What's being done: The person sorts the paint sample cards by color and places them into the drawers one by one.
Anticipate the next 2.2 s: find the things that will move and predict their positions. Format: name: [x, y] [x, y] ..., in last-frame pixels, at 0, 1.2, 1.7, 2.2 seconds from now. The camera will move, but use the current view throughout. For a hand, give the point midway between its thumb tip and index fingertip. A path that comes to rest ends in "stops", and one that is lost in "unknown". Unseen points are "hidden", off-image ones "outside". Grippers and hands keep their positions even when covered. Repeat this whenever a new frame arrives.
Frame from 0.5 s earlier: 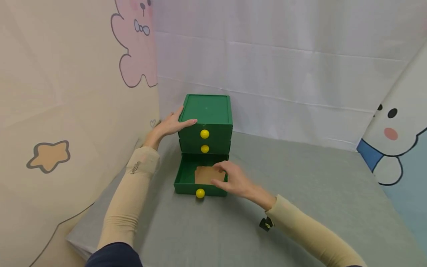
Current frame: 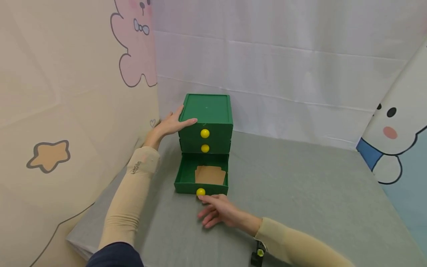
tan paint sample card: [211, 175] [211, 175] [210, 168] [211, 162]
green drawer with yellow knob: [202, 178] [202, 177] [202, 171] [204, 166]
right hand: [198, 201] [195, 193] [195, 186] [197, 178]

